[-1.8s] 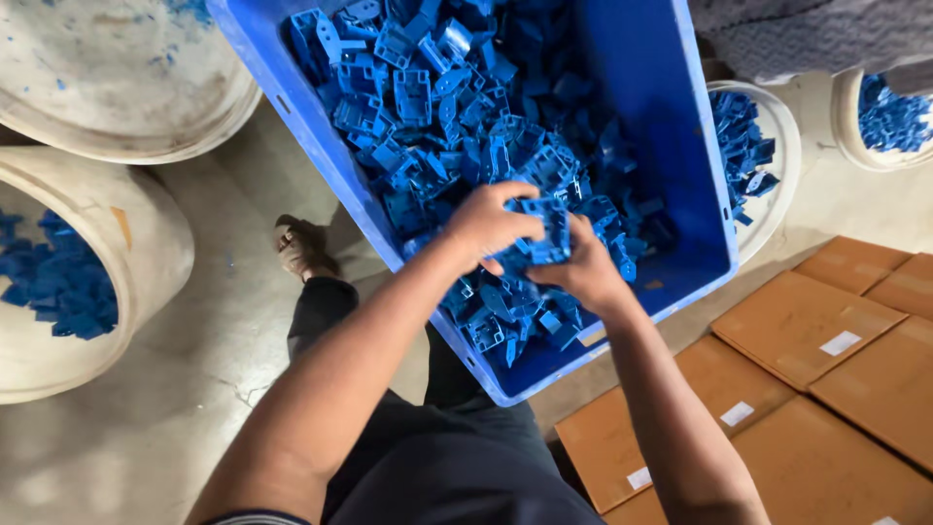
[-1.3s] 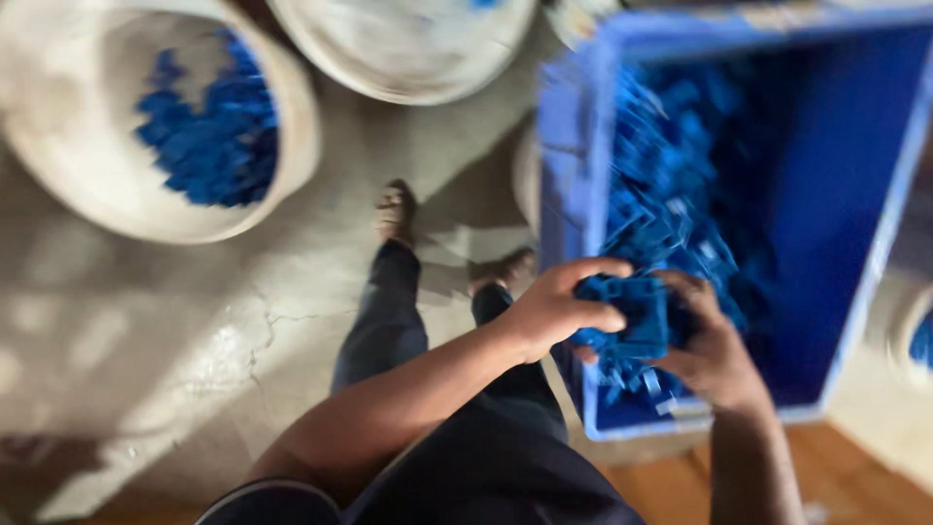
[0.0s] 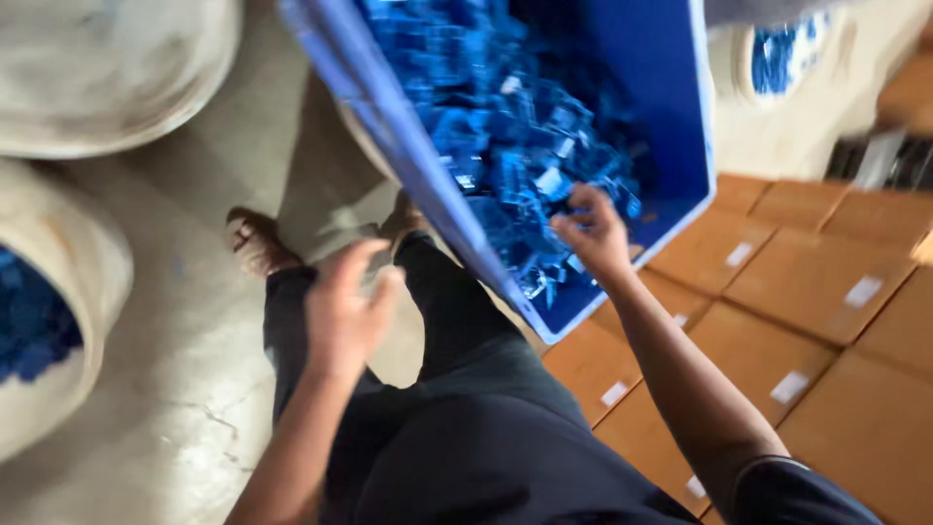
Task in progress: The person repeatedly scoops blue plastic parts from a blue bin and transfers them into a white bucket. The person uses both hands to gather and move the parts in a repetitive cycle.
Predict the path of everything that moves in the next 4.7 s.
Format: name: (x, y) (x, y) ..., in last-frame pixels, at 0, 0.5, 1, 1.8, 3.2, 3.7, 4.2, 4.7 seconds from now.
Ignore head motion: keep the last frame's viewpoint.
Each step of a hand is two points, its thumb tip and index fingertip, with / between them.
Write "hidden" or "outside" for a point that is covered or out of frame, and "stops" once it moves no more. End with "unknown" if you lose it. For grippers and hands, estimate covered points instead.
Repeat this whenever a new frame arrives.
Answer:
left hand: (389, 275)/(376, 249) (489, 239)/(515, 164) (514, 212)/(487, 149) (545, 191)/(510, 150) (280, 293)/(265, 283) (485, 240)/(516, 195) (497, 259)/(517, 208) (502, 249)/(505, 215)
right hand: (552, 226)/(574, 187) (527, 265)/(531, 192) (526, 229)/(519, 176) (533, 188)/(518, 167) (513, 213)/(510, 195) (516, 294)/(520, 217) (517, 266)/(514, 202) (523, 270)/(513, 217)

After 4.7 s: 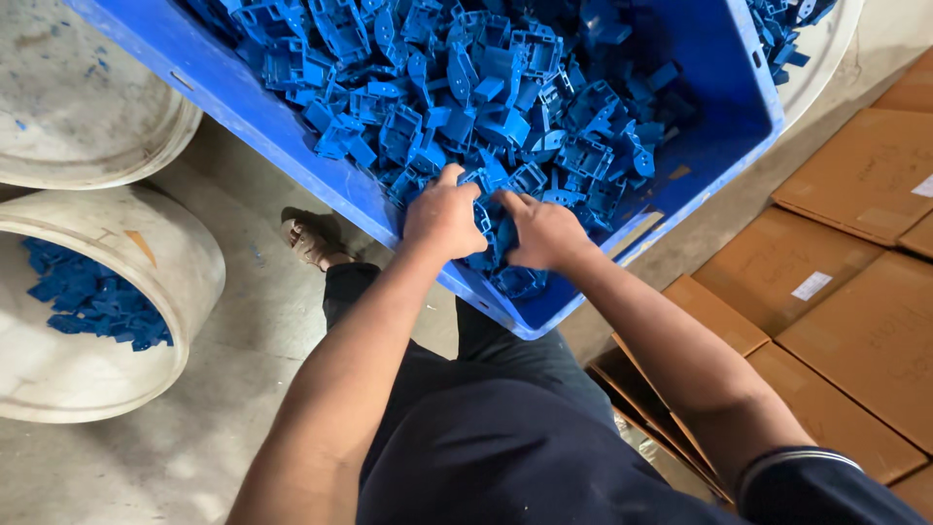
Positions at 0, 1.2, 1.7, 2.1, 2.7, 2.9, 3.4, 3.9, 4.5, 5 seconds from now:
small handful of blue plastic parts: (490, 219) (375, 245) (384, 259) (359, 251) (70, 350) hidden hidden hidden hidden hidden
handful of blue plastic parts: hidden hidden hidden hidden hidden hidden hidden (462, 113) (462, 113) (482, 103)
left hand: (472, 239)/(477, 198) (367, 276)/(376, 229) (377, 292)/(379, 248) (343, 284)/(338, 245) (38, 420)/(34, 417) (158, 318)/(145, 302) (438, 170)/(424, 55) (424, 154)/(421, 65) (447, 162)/(430, 78) (474, 159)/(430, 75)
right hand: (512, 257)/(496, 196) (520, 239)/(491, 191) (499, 226)/(479, 191) (547, 167)/(545, 155) (185, 383)/(164, 337) (385, 259)/(391, 212) (510, 130)/(505, 11) (463, 94)/(465, 46) (456, 87)/(473, 74) (440, 63)/(466, 70)

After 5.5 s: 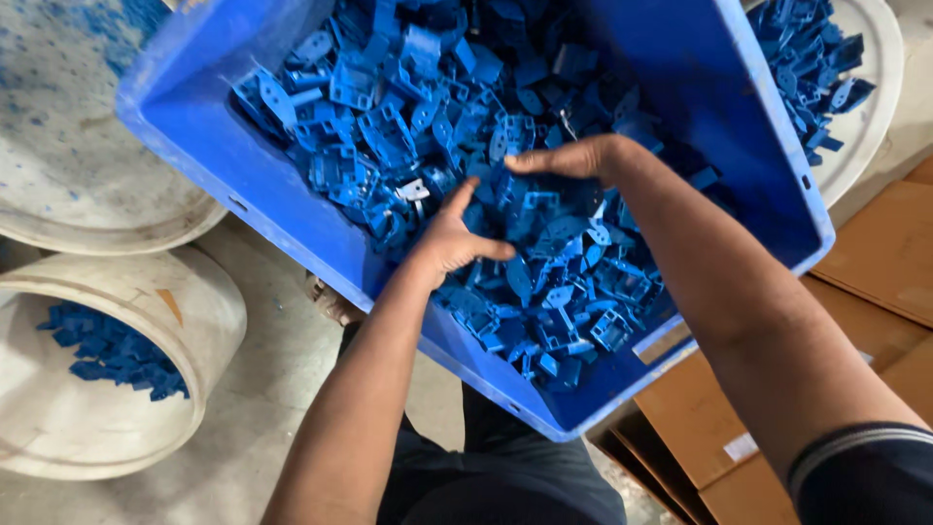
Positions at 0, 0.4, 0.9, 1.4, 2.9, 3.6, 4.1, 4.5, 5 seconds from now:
handful of blue plastic parts: (528, 207) (525, 207) (579, 240) (223, 378) hidden hidden hidden hidden hidden
left hand: (517, 254)/(479, 174) (534, 252)/(482, 181) (578, 297)/(513, 177) (263, 435)/(178, 357) (429, 318)/(425, 229) (482, 273)/(440, 194) (483, 241)/(455, 220) (501, 254)/(458, 228) (499, 269)/(464, 228)
right hand: (503, 163)/(514, 170) (521, 183)/(499, 159) (581, 207)/(561, 138) (197, 365)/(217, 274) (554, 297)/(606, 265) (530, 320)/(577, 284) (564, 289)/(576, 274) (546, 295)/(572, 280) (556, 289)/(538, 274)

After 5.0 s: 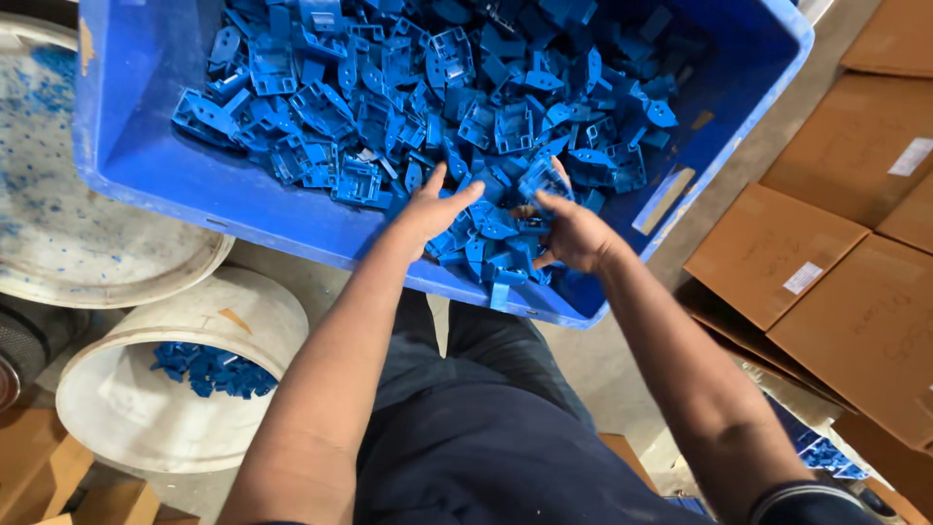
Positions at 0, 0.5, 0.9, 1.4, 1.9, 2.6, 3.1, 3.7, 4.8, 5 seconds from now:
handful of blue plastic parts: (503, 219) (494, 231) (486, 219) (518, 179) (366, 251) (138, 450) hidden hidden hidden hidden
handful of blue plastic parts: hidden hidden hidden hidden hidden hidden hidden (554, 126) (534, 132) (527, 152)
left hand: (482, 188)/(441, 160) (476, 190)/(466, 185) (473, 181)/(475, 160) (489, 145)/(487, 109) (265, 309)/(279, 263) (188, 477)/(201, 451) (330, 309)/(312, 274) (515, 165)/(502, 75) (522, 146)/(507, 98) (524, 163)/(507, 109)
right hand: (541, 187)/(527, 179) (529, 215)/(549, 181) (514, 198)/(522, 176) (548, 129)/(538, 130) (342, 211)/(346, 216) (272, 416)/(260, 382) (512, 208)/(526, 162) (587, 116)/(615, 34) (565, 147)/(559, 82) (550, 163)/(541, 96)

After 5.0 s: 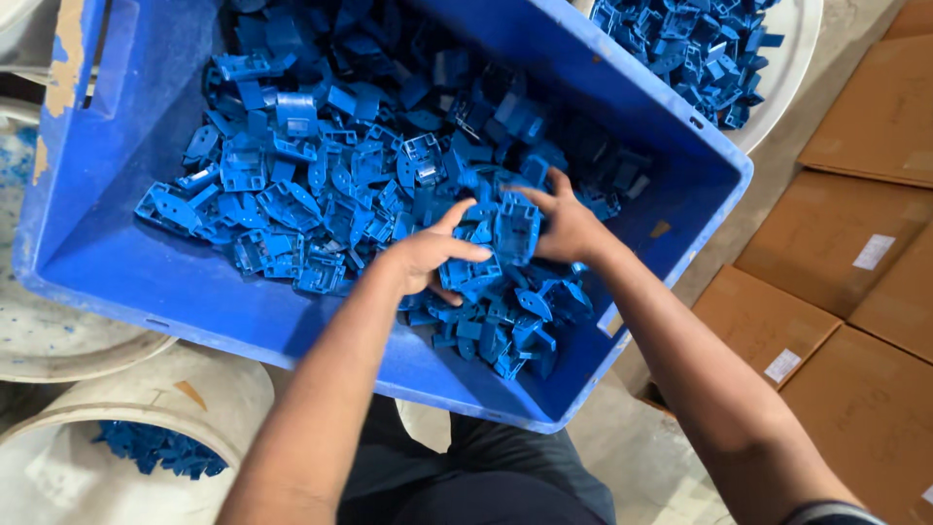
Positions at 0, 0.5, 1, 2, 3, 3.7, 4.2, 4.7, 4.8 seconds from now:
handful of blue plastic parts: (493, 241) (505, 240) (328, 410) hidden hidden hidden hidden hidden hidden
handful of blue plastic parts: hidden hidden hidden hidden (509, 266) (505, 276) (501, 303) (507, 316) (512, 320)
left hand: (487, 254)/(476, 198) (493, 248)/(488, 192) (346, 417)/(322, 334) (267, 435)/(254, 416) (490, 297)/(467, 224) (492, 271)/(459, 231) (495, 339)/(461, 252) (499, 348)/(457, 264) (515, 348)/(461, 264)
right hand: (517, 250)/(509, 188) (512, 243)/(505, 182) (365, 404)/(315, 347) (528, 263)/(542, 231) (516, 298)/(543, 215) (518, 277)/(547, 226) (517, 297)/(536, 256) (527, 301)/(536, 271) (523, 301)/(538, 271)

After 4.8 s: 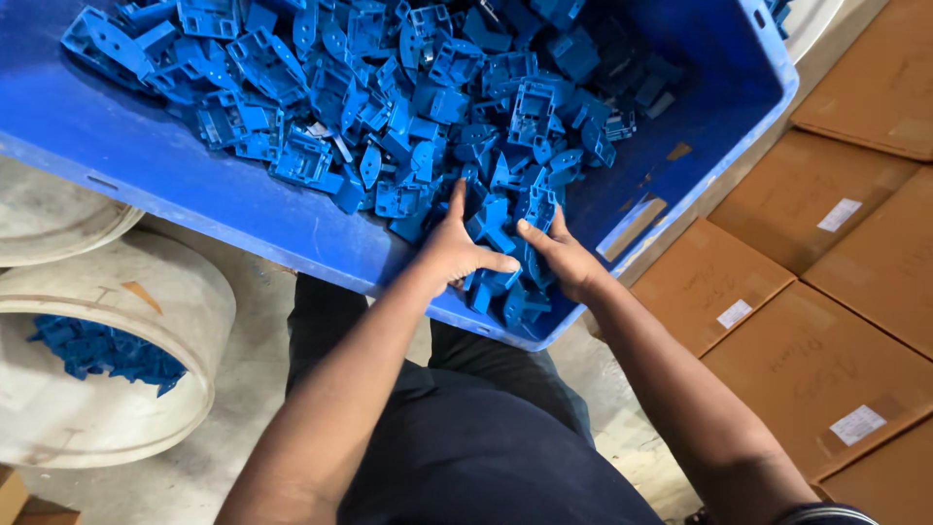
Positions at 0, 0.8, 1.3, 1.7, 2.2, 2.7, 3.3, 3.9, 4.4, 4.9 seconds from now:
handful of blue plastic parts: (507, 241) (505, 183) (154, 344) (15, 486) hidden hidden hidden hidden hidden hidden
handful of blue plastic parts: hidden hidden hidden hidden hidden hidden outside (255, 6) (276, 25) (303, 37)
left hand: (510, 268)/(458, 177) (509, 226)/(434, 97) (137, 414)/(77, 301) (40, 498)/outside (233, 352)/(222, 328) (157, 165)/(111, 124) (198, 1)/(117, 26) outside/(178, 3) outside/(232, 49) outside/(267, 48)
right hand: (523, 221)/(538, 194) (527, 146)/(513, 126) (102, 330)/(153, 311) (24, 498)/(24, 446) (379, 257)/(383, 225) (475, 154)/(457, 142) outside outside outside outside

